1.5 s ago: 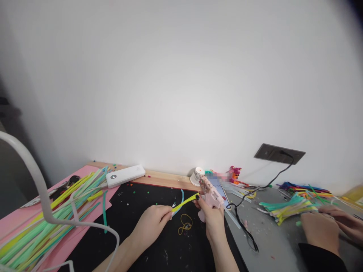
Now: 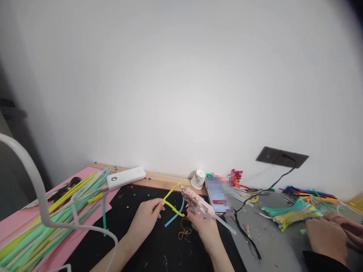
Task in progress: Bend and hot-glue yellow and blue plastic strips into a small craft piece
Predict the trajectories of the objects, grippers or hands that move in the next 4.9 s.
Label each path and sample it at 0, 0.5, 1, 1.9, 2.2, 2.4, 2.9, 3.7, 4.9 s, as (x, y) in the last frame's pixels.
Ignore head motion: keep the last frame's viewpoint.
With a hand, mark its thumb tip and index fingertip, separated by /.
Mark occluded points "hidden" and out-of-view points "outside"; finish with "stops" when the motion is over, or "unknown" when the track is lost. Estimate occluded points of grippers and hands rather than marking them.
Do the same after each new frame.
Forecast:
pink hot glue gun: (200, 204) (202, 203) (195, 207) (192, 209) (191, 209) (191, 210) (193, 207) (191, 210) (195, 207)
left hand: (164, 203)/(166, 210) (163, 201)/(161, 206) (164, 200)/(163, 204) (170, 204)/(167, 208) stops
right hand: (188, 210)/(188, 203) (190, 210)/(191, 201) (184, 216)/(182, 199) (186, 216)/(178, 205) (186, 217)/(178, 208) (187, 217)/(179, 209) (189, 216)/(181, 208) (187, 218)/(179, 211) (190, 214)/(184, 209)

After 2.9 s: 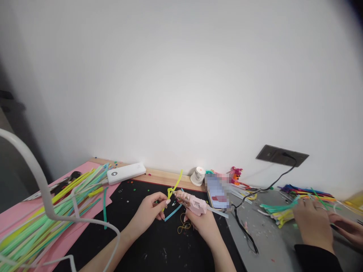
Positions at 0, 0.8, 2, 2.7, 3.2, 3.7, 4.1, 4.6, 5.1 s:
pink hot glue gun: (193, 202) (191, 205) (195, 202) (196, 202) (197, 201) (198, 201) (198, 200) (220, 210) (239, 219)
right hand: (189, 211)/(181, 203) (187, 213)/(178, 206) (189, 209)/(184, 205) (190, 209)/(186, 205) (191, 208)/(187, 206) (192, 207)/(189, 209) (192, 206)/(190, 209) unknown

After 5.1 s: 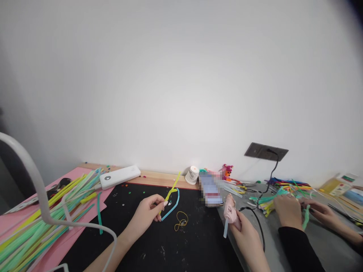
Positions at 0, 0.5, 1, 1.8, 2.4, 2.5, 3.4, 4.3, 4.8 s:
yellow pipe cleaner strip: (171, 192) (172, 194) (173, 197) (175, 200) stops
pink hot glue gun: (230, 211) (233, 217) (237, 221) stops
left hand: (168, 202)/(165, 208) (168, 202)/(166, 208) (169, 205)/(170, 207) (170, 208)/(170, 212) (171, 209)/(170, 214) (171, 209)/(171, 214) (172, 211)/(171, 216) (169, 206)/(170, 212) (169, 207)/(171, 213)
right hand: (232, 221)/(231, 211) (240, 225)/(237, 215) (177, 199)/(175, 196) (181, 193)/(180, 197) (184, 193)/(185, 196) (184, 192)/(185, 196) (185, 192)/(190, 193) (184, 192)/(187, 192) (178, 199)/(178, 193)

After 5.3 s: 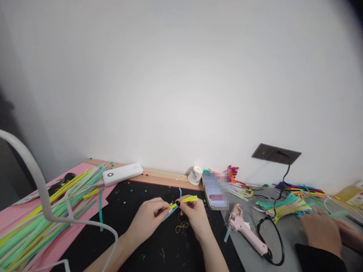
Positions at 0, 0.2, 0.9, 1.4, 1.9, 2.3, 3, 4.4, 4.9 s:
left hand: (170, 208)/(172, 214) (171, 208)/(171, 214) (170, 208)/(174, 214) (170, 208)/(174, 213) (171, 208)/(172, 213) (170, 207)/(170, 214) (170, 209)/(170, 217) (169, 208)/(172, 212) (169, 207)/(175, 206)

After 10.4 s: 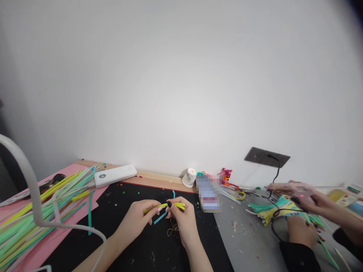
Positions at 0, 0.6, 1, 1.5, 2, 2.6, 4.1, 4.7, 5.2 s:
left hand: (160, 206)/(163, 211) (158, 205)/(159, 215) (159, 205)/(159, 213) (159, 205)/(158, 214) (159, 205)/(157, 214) (160, 203)/(160, 211) (161, 209)/(166, 208) (159, 206)/(159, 218) (160, 207)/(162, 218)

